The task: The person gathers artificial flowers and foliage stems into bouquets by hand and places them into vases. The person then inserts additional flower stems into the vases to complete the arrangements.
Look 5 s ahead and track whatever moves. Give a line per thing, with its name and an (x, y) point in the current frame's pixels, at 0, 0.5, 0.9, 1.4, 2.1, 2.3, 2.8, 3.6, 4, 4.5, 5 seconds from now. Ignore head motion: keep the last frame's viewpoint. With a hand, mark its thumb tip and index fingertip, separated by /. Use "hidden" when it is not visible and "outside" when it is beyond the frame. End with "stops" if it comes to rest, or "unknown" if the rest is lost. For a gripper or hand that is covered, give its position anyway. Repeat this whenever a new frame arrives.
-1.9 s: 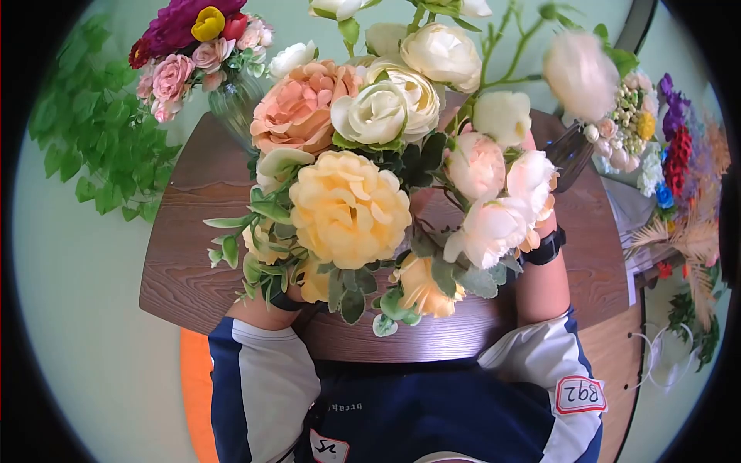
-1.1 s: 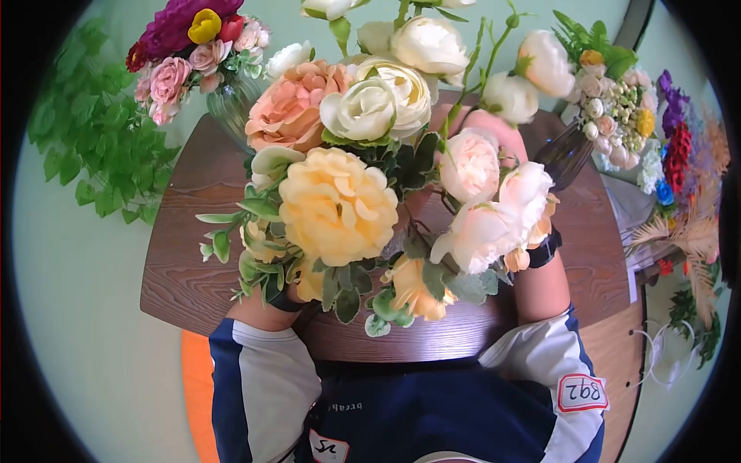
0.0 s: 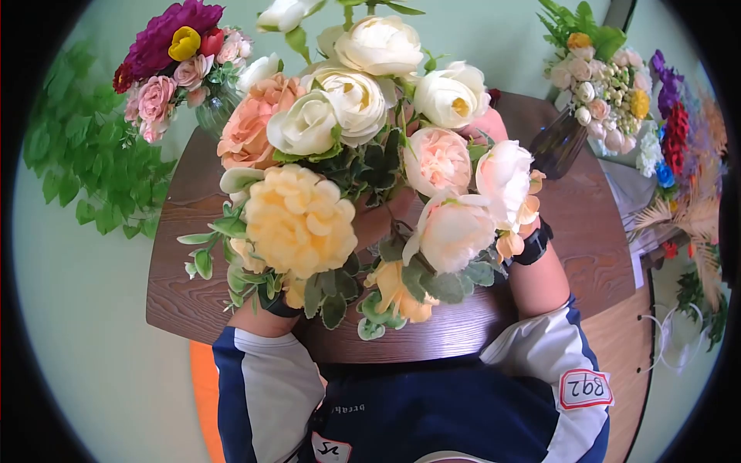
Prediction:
mixed pastel bouquet in a clear glass vase: (353, 188) (348, 189) (348, 189) (348, 190) (298, 149) (285, 139) (288, 137) (352, 149) (347, 148) (340, 146) (330, 141)
white rose stem with two blooms: (452, 95) (473, 97) (499, 110) (470, 141) (343, 41) (305, 38) (307, 37) hidden hidden hidden hidden
red flower stem with leaf: hidden hidden hidden hidden (469, 226) (468, 224) (437, 202) (659, 186) (604, 127) (551, 132) (540, 129)
left hand: (329, 156)/(354, 151) (338, 155)/(362, 150) (339, 156)/(361, 151) (337, 161)/(359, 156) (357, 163)/(378, 160) (369, 165)/(388, 163) (373, 164)/(391, 164) (321, 161)/(340, 156) (331, 160)/(350, 157) (360, 161)/(375, 162) (358, 163)/(376, 156)
right hand: (414, 163)/(406, 131) (431, 164)/(418, 129) (461, 155)/(439, 125) (425, 146)/(418, 100) (488, 145)/(477, 129) (508, 176)/(501, 161) (482, 139)/(477, 133) (642, 189)/(605, 176) (460, 197)/(463, 211) (450, 186)/(444, 182) (435, 156)/(438, 158)

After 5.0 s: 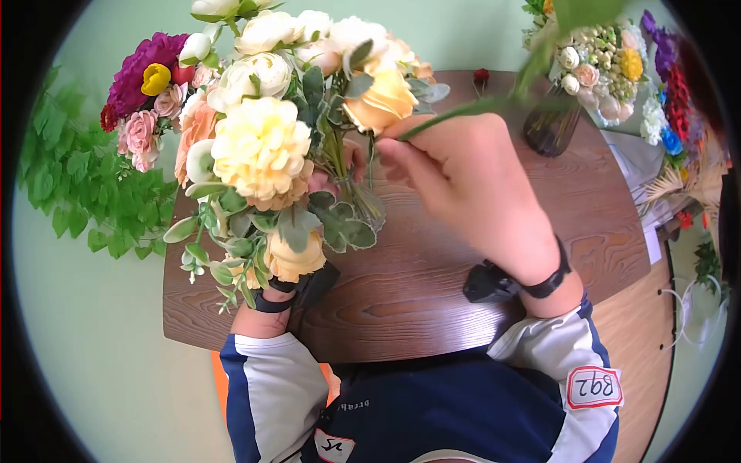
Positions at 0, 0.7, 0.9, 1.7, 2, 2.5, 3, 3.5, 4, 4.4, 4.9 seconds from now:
mixed pastel bouquet in a clear glass vase: (295, 150) (298, 147) (304, 144) (309, 147) (311, 151) (332, 153) (331, 152) (266, 145) (265, 147) (279, 144) (295, 145)
red flower stem with leaf: (509, 104) (544, 93) (538, 84) (413, 57) (467, 107) (398, 104) (409, 87) (297, 92) (287, 93) (317, 93) (352, 97)
red flower stem with leaf: (464, 165) (464, 165) (464, 165) (464, 165) (464, 165) (464, 165) (464, 165) (464, 165) (464, 165) (410, 179) (426, 132)
small white flower stem with leaf: (476, 193) (476, 193) (476, 193) (476, 193) (476, 193) (476, 193) (476, 193) (476, 193) (476, 193) (476, 193) (433, 208)
left hand: (324, 168)/(345, 158) (311, 196)/(310, 179) (303, 193)/(304, 183) (318, 198)/(318, 196) (303, 195)/(311, 196) (302, 166)/(311, 170) (314, 159)/(326, 164) (288, 158)/(307, 162) (300, 147)/(310, 165) (317, 150)/(324, 169) (338, 156)/(342, 175)
right hand: (392, 152)/(398, 152) (372, 153)/(377, 159) (357, 152)/(369, 156) (341, 184)/(358, 182) (361, 163)/(354, 159) (345, 182)/(358, 184) (354, 163)/(359, 156) (453, 196)/(433, 187) (460, 173)/(454, 160) (424, 157)/(402, 147) (413, 127)/(402, 115)

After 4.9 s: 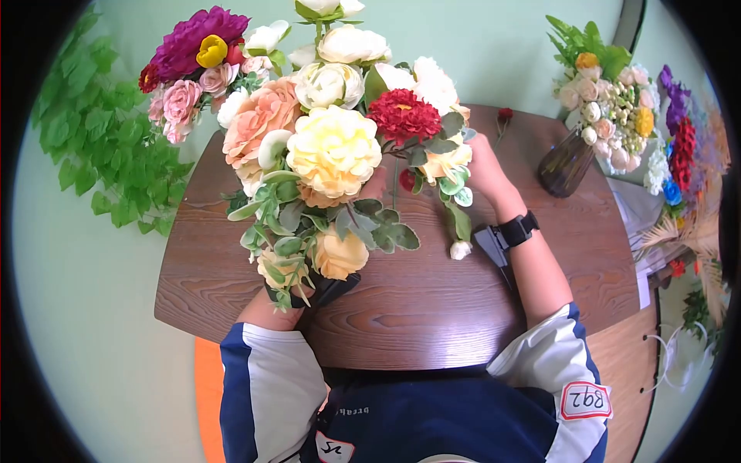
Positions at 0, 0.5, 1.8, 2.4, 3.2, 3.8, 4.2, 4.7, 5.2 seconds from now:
mixed pastel bouquet in a clear glass vase: (342, 150) (331, 152) (335, 153) (338, 160) (345, 143) (352, 144) (363, 147) (374, 151) (364, 148)
red flower stem with leaf: (403, 117) (380, 114) (394, 111) (382, 123) (410, 116) (421, 119) (430, 103) (456, 101) (448, 99)
red flower stem with leaf: (470, 160) (515, 93) (464, 82) (631, 170) (589, 132) (578, 146) (588, 110) (596, 169) (557, 106)
small white flower stem with leaf: (459, 229) (478, 252) stops
left hand: (381, 169)/(380, 186) (376, 172)/(373, 182) (357, 165)/(375, 173) (358, 186)/(373, 173) (356, 199)/(363, 191) (365, 197)/(365, 182) (359, 199)/(362, 186) (354, 200)/(358, 186) (350, 199)/(351, 184)
right hand: (446, 154)/(439, 141) (505, 93)/(487, 89) (437, 146)/(432, 135) (621, 181)/(585, 150) (511, 151)/(496, 135) (495, 178)/(465, 157) (481, 154)/(451, 125) (452, 158)/(435, 139) (433, 167)/(433, 158)

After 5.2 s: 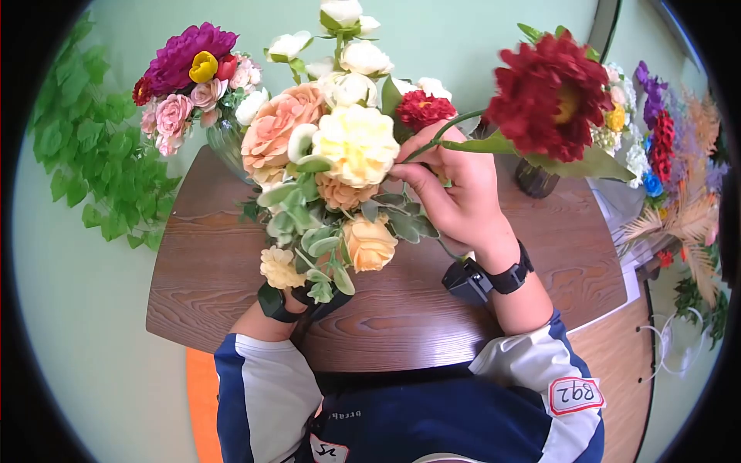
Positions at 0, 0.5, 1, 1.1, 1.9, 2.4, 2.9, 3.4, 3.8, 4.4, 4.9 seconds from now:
mixed pastel bouquet in a clear glass vase: (345, 160) (359, 168) (359, 162) (363, 163) (355, 167) (348, 165) (348, 163) (344, 165) (343, 166) (308, 167) (299, 164)
red flower stem with leaf: (424, 110) (425, 101) (437, 107) (440, 106) (467, 122) (458, 122) (448, 122) (438, 122) (434, 124) (375, 107) (360, 97)
red flower stem with leaf: (521, 110) (485, 53) (467, 50) (473, 52) (443, 68) (433, 115) (421, 123) (414, 189) (407, 175) (337, 127) (320, 116)
left hand: (333, 208)/(334, 194) (363, 207)/(363, 190) (356, 215)/(354, 196) (364, 208)/(362, 188) (355, 222)/(352, 199) (351, 231)/(348, 207) (351, 239)/(348, 213) (364, 225)/(363, 197) (371, 219)/(371, 190) (362, 183)/(358, 185) (351, 179)/(346, 185)
right hand: (407, 173)/(407, 165) (405, 164)/(421, 157) (407, 160)/(416, 154) (409, 158)/(416, 154) (392, 172)/(398, 168) (392, 200)/(399, 200) (396, 188)/(396, 176) (387, 205)/(389, 196) (390, 206)/(392, 199) (453, 206)/(448, 201) (412, 204)/(401, 199)

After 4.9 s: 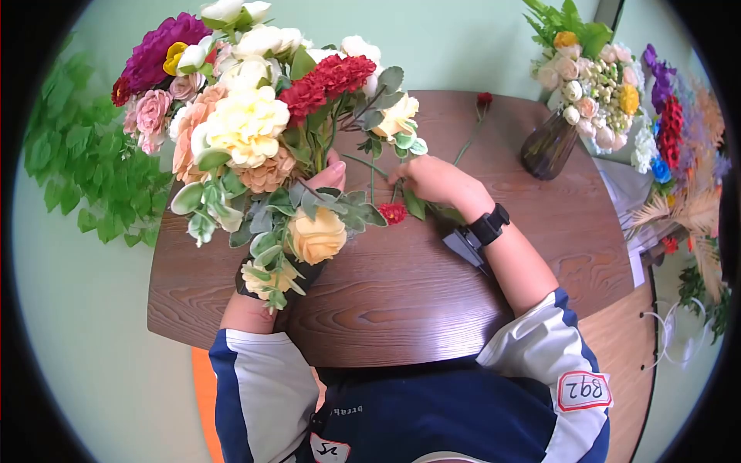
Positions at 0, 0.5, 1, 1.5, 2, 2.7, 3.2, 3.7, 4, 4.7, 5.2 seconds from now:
mixed pastel bouquet in a clear glass vase: (284, 150) (282, 152) (282, 151) (283, 152) (285, 150) (288, 152) (289, 157) (296, 163) (297, 162) (312, 165) (313, 162)
red flower stem with leaf: (347, 74) (348, 74) (348, 74) (350, 72) (350, 71) (353, 72) (364, 75) (380, 94) (382, 94) (416, 86) (418, 93)
red flower stem with leaf: (304, 97) (304, 95) (303, 93) (306, 93) (309, 91) (312, 90) (319, 95) (323, 115) (326, 114) (382, 106) (375, 105)
red flower stem with leaf: (393, 211) (410, 192) (392, 196) (359, 181) (437, 97) (491, 24) (632, 144) (599, 161) (595, 120) (560, 63) (552, 47)
small white flower stem with leaf: (438, 212) (435, 216) (416, 217) (361, 226) (411, 173) (359, 294) stops
left hand: (341, 164)/(336, 171) (342, 172)/(330, 183) (339, 175)/(331, 182) (340, 175)/(333, 182) (341, 173)/(333, 180) (334, 160)/(330, 180) (303, 164)/(342, 185) (334, 208)/(351, 204) (337, 198)/(350, 196) (374, 204)/(381, 201) (339, 227)/(351, 224)
right hand: (411, 187)/(399, 181) (437, 158)/(423, 153) (430, 167)/(421, 161) (422, 171)/(422, 172) (473, 117)/(477, 119) (526, 74)/(528, 72) (615, 148)/(560, 136) (491, 154)/(452, 163) (465, 125)/(439, 139) (403, 137)/(402, 143) (387, 153)/(405, 167)

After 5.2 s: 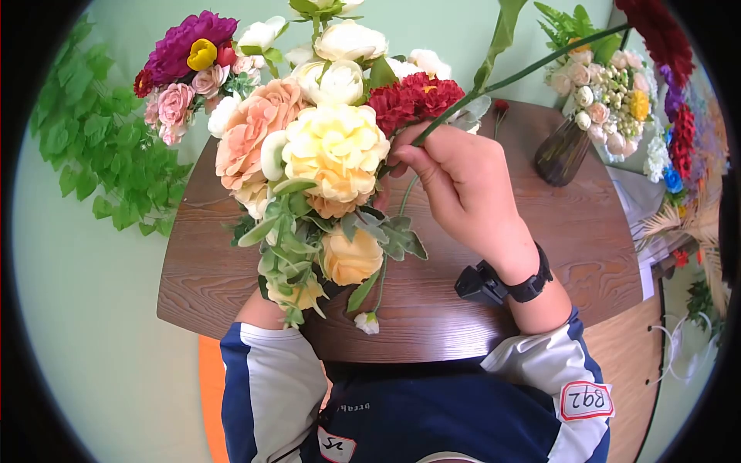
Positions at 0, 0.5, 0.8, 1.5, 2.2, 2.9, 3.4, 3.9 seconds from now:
mixed pastel bouquet in a clear glass vase: (330, 160) (323, 160) (315, 157) (319, 159) (321, 159) (325, 158) (290, 145) (291, 145)
red flower stem with leaf: (433, 96) (428, 86) (427, 95) (412, 87) (413, 90) (415, 84) (347, 68) (350, 68)
red flower stem with leaf: (391, 106) (376, 112) (353, 93) (362, 93) (366, 93) (368, 90) (298, 83) (301, 81)
red flower stem with leaf: (562, 52) (486, 58) (490, 109) (409, 163) (426, 214) (416, 135) (344, 110) (347, 109)
small white flower stem with leaf: (375, 292) (375, 292) (375, 292) (375, 292) (375, 292) (375, 292) (375, 292) (374, 276)
left hand: (353, 223)/(365, 221) (351, 214)/(361, 213) (359, 187)/(368, 190) (365, 178)/(372, 182) (366, 184)/(372, 188) (363, 197)/(368, 199) (343, 177)/(340, 175) (347, 171)/(339, 172)
right hand: (400, 152)/(418, 167) (382, 174)/(400, 180) (370, 189)/(386, 192) (374, 189)/(371, 177) (363, 191)/(383, 187) (371, 181)/(379, 168) (418, 224)/(401, 212) (406, 221)/(405, 220)

